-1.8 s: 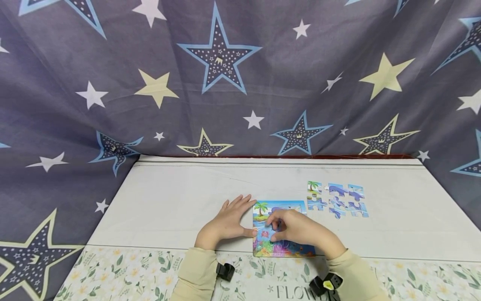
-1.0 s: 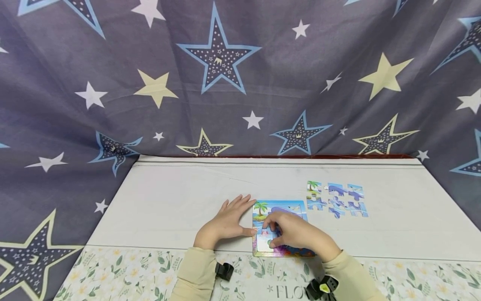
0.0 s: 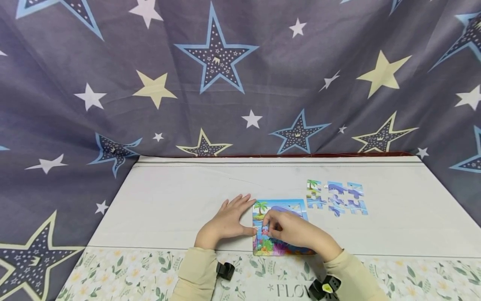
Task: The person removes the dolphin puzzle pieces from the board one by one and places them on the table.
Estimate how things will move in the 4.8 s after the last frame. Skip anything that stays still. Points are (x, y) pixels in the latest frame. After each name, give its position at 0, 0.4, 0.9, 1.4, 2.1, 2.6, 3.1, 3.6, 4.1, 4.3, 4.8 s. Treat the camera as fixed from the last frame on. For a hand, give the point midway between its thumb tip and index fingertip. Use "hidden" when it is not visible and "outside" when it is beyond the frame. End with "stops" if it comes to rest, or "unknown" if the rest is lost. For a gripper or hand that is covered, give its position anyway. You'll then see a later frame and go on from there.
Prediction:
puzzle piece with red fish and green coral: (265, 240) (267, 239) (275, 239) (291, 235) (311, 225) (320, 221) stops
right hand: (260, 229) (262, 228) (270, 228) (286, 224) (305, 212) (313, 209) (312, 209) (314, 207) (303, 212) (296, 217) (282, 227)

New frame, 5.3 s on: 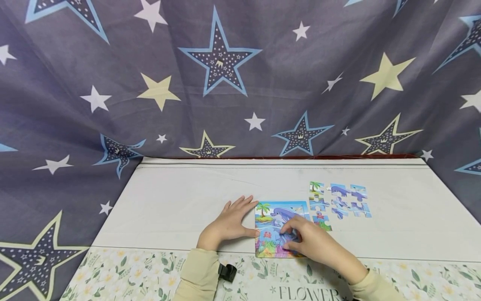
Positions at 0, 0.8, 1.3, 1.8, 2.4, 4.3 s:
puzzle piece with pink coral: (283, 246) (283, 245) (282, 244) (282, 242) (287, 240) (319, 222)
right hand: (276, 239) (275, 243) (275, 242) (277, 238) (281, 233) (312, 213)

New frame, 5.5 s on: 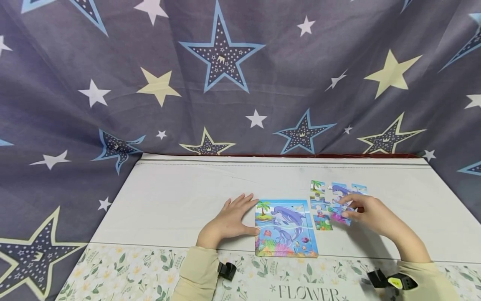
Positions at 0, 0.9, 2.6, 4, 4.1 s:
right hand: (333, 208) (337, 214) (331, 214) (294, 232) (293, 232)

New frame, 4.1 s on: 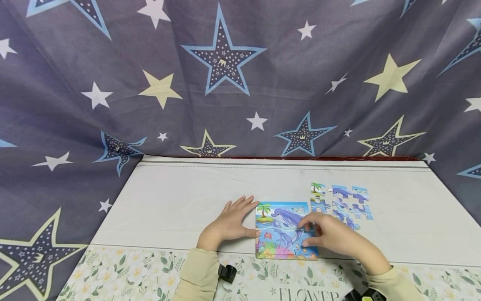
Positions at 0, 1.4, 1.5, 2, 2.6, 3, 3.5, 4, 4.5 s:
blue puzzle piece with small fish: (305, 246) (303, 244) (302, 242) (303, 240) (308, 233) (314, 227) (328, 221) (338, 218) (349, 216)
right hand: (293, 235) (292, 241) (292, 241) (292, 237) (298, 228) (305, 223) (317, 216) (328, 214) (339, 212)

